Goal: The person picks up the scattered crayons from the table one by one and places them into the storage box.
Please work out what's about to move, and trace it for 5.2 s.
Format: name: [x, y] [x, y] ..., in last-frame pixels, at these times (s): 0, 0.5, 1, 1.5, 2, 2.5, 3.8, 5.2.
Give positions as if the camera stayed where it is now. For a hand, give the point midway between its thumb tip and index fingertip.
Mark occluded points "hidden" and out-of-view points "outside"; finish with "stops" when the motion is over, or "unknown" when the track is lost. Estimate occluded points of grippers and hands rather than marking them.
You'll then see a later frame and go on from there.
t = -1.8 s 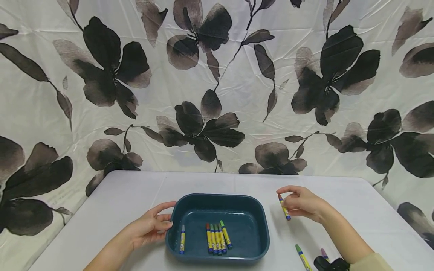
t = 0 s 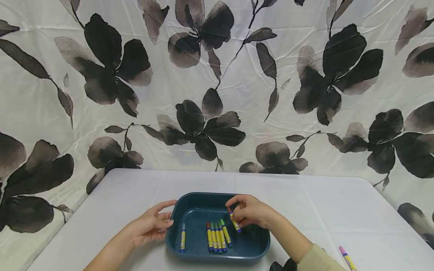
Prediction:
dark red crayon with yellow wrapper: [234, 220] [231, 229] [230, 233] stops
right hand: [223, 212] [220, 218] [219, 221] [224, 212] [237, 206] [258, 203] [290, 211] [323, 228]

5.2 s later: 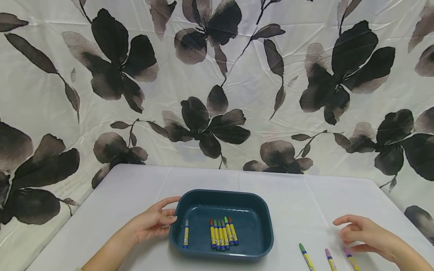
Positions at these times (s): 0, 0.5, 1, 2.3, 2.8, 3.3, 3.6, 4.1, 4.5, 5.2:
pink crayon with yellow wrapper: [353, 260] [353, 260] [353, 260] [351, 260] [352, 259] [348, 252] [346, 248] [325, 226] [304, 215] [285, 208]
right hand: [328, 228] [339, 238] unknown

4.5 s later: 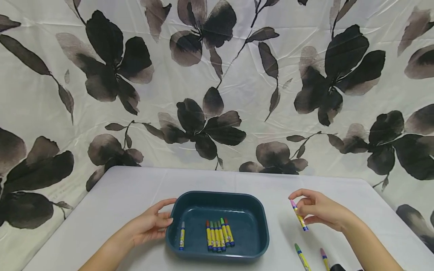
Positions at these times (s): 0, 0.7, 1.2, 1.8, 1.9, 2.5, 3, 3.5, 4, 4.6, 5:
pink crayon with yellow wrapper: [299, 215] [280, 209] [264, 210] [248, 214] [245, 215] [234, 222] [234, 226] [234, 230] stops
right hand: [286, 204] [266, 198] [252, 199] [237, 204] [234, 204] [223, 212] [222, 217] [224, 210] [245, 199] [271, 202] [284, 208]

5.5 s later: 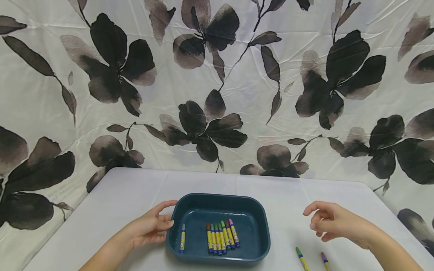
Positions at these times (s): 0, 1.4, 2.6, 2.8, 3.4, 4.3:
purple crayon with yellow wrapper: [327, 263] [327, 263] [325, 263] [321, 262] [312, 257] [292, 231]
right hand: [300, 218] [321, 252] [310, 256] [307, 255] [296, 245] [279, 221]

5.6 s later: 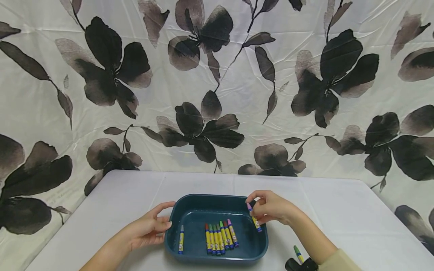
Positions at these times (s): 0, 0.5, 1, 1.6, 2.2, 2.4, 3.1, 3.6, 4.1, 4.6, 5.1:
purple crayon with yellow wrapper: [254, 218] [243, 219] [237, 229] [237, 233] stops
right hand: [243, 208] [231, 210] [224, 220] [234, 209] [257, 214] [264, 217] [288, 240] [292, 246] [290, 251] [288, 253] [288, 248]

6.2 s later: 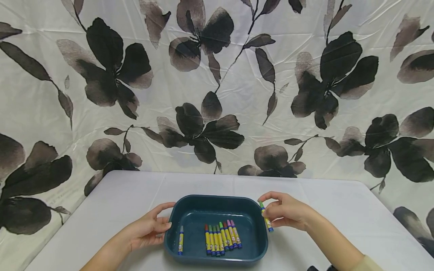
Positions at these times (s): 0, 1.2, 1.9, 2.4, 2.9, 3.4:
green crayon with yellow wrapper: [267, 217] [222, 230] [206, 237] [205, 237] [205, 237] [202, 241]
right hand: [254, 206] [211, 220] [196, 227] stops

